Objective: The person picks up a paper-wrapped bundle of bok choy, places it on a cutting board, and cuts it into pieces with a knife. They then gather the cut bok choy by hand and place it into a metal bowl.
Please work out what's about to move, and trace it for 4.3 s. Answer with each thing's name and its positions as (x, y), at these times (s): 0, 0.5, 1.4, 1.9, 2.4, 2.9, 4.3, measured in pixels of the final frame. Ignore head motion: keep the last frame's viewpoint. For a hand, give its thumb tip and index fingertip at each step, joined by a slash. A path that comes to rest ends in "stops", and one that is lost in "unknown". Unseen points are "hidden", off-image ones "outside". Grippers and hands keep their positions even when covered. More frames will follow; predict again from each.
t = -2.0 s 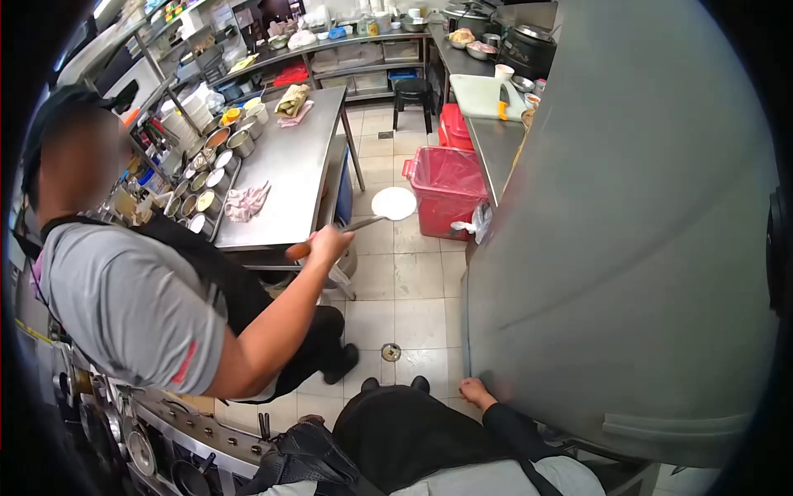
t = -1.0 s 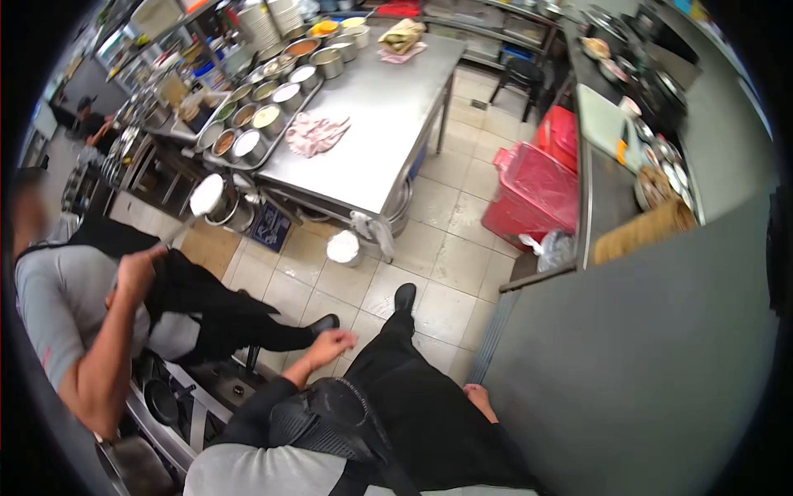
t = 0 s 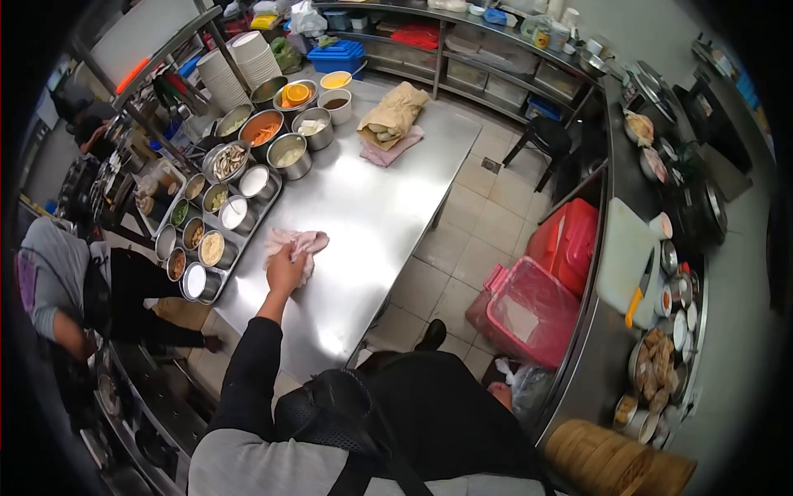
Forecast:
crumpled pink cloth: (297, 247) (342, 216) stops
brown paper-wrapped bok choy bundle: (393, 114) (393, 114) (409, 61) (598, 117) (634, 167) (629, 138) (550, 70)
yellow-handled knife: (642, 288) (642, 288) (642, 288) (642, 288) (636, 296) (638, 311) (638, 311)
left hand: (305, 255)/(294, 249) (362, 166)/(341, 164) (393, 63)/(398, 73) (591, 112)/(592, 110) (630, 166)/(631, 164) (643, 156)/(655, 159) (516, 127)/(519, 134)
right hand: (491, 385)/(488, 389) (490, 209)/(488, 207) (554, 171)/(554, 174) (620, 163)/(622, 165) (630, 303)/(635, 308) (568, 168)/(569, 172) (283, 98)/(269, 102)

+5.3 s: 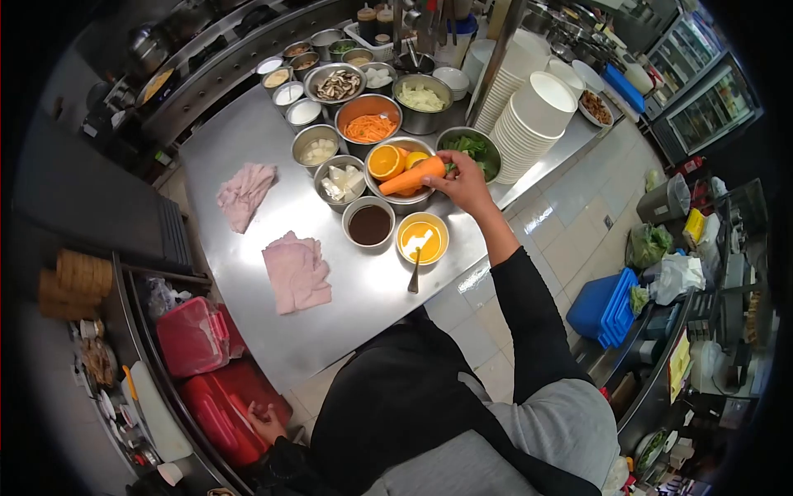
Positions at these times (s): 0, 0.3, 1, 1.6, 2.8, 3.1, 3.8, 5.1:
handful of bok choy pieces: (472, 150) (472, 150) (432, 130) (372, 183) (383, 195) (439, 154) (363, 200) (411, 177)
left hand: (266, 405)/(249, 401) (288, 410)/(271, 408) (328, 249)/(364, 241) (385, 162)/(400, 162) (382, 168)/(395, 169) (423, 125)/(448, 124) (369, 183)/(370, 166) (422, 159)/(429, 158)
right hand: (426, 179)/(440, 155) (491, 140)/(490, 132) (449, 134)/(444, 116) (476, 136)/(473, 135) (477, 130)/(489, 120) (442, 139)/(446, 129) (450, 138)/(451, 149) (415, 138)/(417, 138)

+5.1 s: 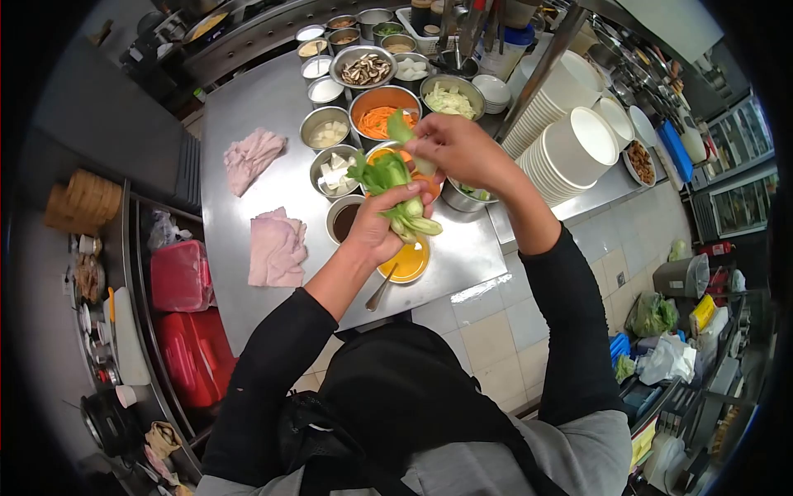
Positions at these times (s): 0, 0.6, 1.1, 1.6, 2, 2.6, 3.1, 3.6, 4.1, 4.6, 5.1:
handful of bok choy pieces: (396, 192) (354, 208) (336, 213) (336, 213) (209, 332) (190, 471) (201, 485) (176, 479) (142, 464) (139, 409) (140, 414)
shallow metal dish: hidden hidden hidden hidden hidden (112, 388) (112, 388) (113, 379) (104, 390) (139, 416) (139, 416)
left hand: (409, 177)/(423, 174) (360, 190)/(361, 183) (341, 195)/(344, 187) (334, 193)/(360, 180) (210, 316)/(211, 294) (183, 462)/(179, 451) (193, 484)/(193, 481) (170, 481)/(170, 478) (135, 461)/(136, 458) (136, 403)/(137, 408) (120, 394)/(114, 388)
right hand: (405, 152)/(413, 150) (451, 178)/(455, 162) (467, 177)/(467, 170) (365, 219)/(362, 188) (214, 312)/(215, 292) (179, 458)/(178, 458) (132, 411)/(134, 409) (117, 373)/(119, 372) (105, 380)/(103, 380) (138, 397)/(134, 399) (155, 372)/(152, 365)

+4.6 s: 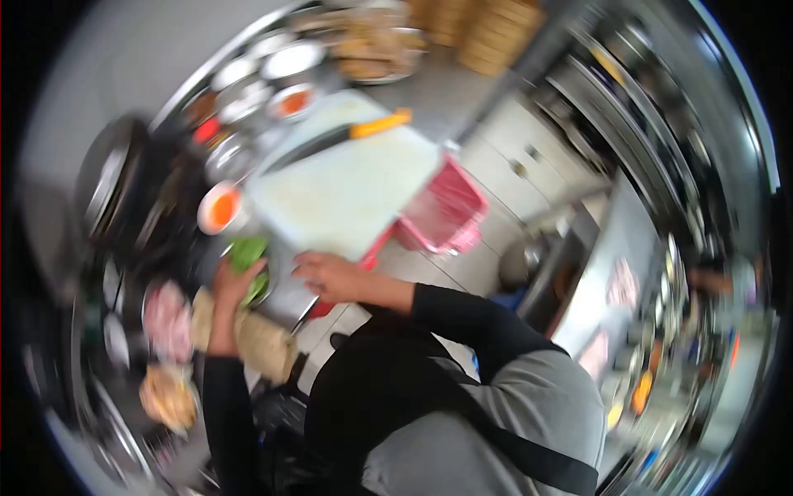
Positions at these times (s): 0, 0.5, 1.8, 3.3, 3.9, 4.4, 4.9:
yellow-handled knife: (337, 138) (337, 138) (337, 138) (337, 138) (331, 178) (312, 277) (338, 166)
deep metal bowl: hidden hidden (666, 424) (450, 88) (446, 95) stops
left hand: (263, 264)/(237, 253) (322, 281)/(318, 258) (498, 339)/(498, 330) (244, 361)/(233, 364) (245, 353)/(242, 354) (239, 379)/(237, 381) (215, 368)/(215, 367)
right hand: (310, 286)/(293, 277) (453, 339)/(458, 328) (649, 438)/(654, 437) (414, 113)/(412, 104) (379, 193)/(370, 187) (328, 276)/(317, 265) (356, 183)/(349, 170)

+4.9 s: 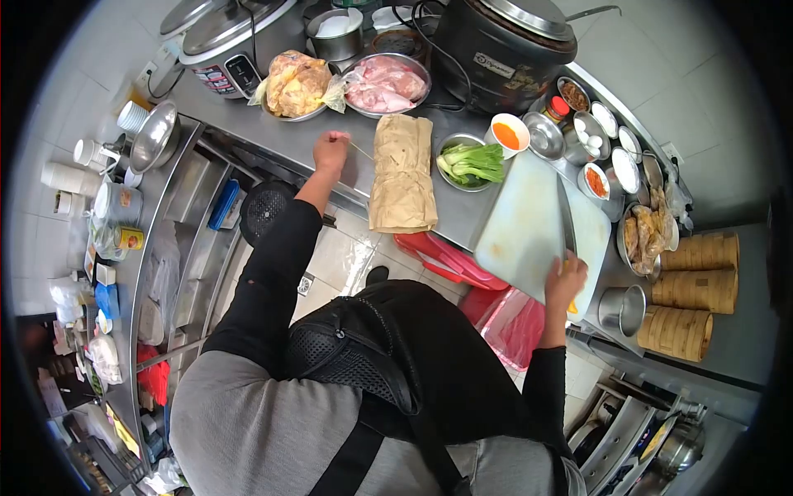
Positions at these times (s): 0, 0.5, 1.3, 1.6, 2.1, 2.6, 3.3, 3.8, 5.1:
brown paper-wrapped bok choy bundle: (403, 174) (402, 165) (420, 178) (417, 174) (424, 185) stops
yellow-handled knife: (569, 239) (568, 240) (568, 240) (568, 240) (568, 240) (573, 240) (576, 268) (553, 265) (538, 286)
bok choy head: hidden hidden hidden hidden (389, 168) (435, 149) (531, 243) (524, 241) (527, 249)
left hand: (347, 139)/(348, 139) (387, 185)/(367, 152) (356, 161)/(351, 156) (335, 142)/(326, 145) (383, 205)/(379, 187) (406, 127)/(417, 137) (508, 245)/(522, 242) (514, 248)/(529, 253) (526, 259)/(538, 256)
right hand: (558, 258)/(567, 250) (430, 174)/(430, 177) (481, 212)/(487, 211) (397, 208)/(398, 198) (538, 241)/(552, 233) (569, 275)/(581, 261) (564, 314)/(570, 301) (551, 295)/(556, 285) (529, 325)/(533, 314)

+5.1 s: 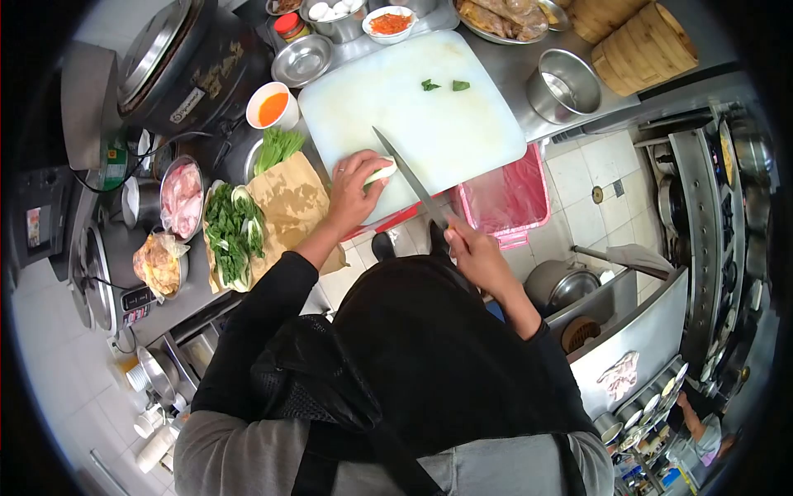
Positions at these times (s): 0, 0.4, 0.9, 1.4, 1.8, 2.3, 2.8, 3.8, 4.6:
yellow-handled knife: (419, 192) (428, 202) (417, 200) (445, 128) (428, 105) (428, 105) (407, 96) (410, 99) (404, 155)
bok choy head: (377, 171) (367, 137) (364, 135) (378, 132) (375, 121) (579, 46) (556, 83) stops
small bok choy head: hidden hidden hidden hidden hidden hidden hidden (235, 199) (354, 150)
left hand: (385, 180)/(390, 165) (375, 169)/(370, 162) (378, 165)/(373, 160) (378, 158)/(363, 153) (365, 148)/(367, 139) (340, 169)/(340, 149) (245, 245)/(241, 237) (241, 204)/(232, 184) (345, 161)/(338, 157)
right hand: (449, 236)/(448, 216) (470, 250)/(466, 228) (447, 237)/(446, 213) (480, 179)/(480, 156) (356, 135)/(382, 127) (565, 54)/(581, 48) (450, 139)/(453, 120) (454, 139)/(455, 116) (445, 196)/(444, 185)

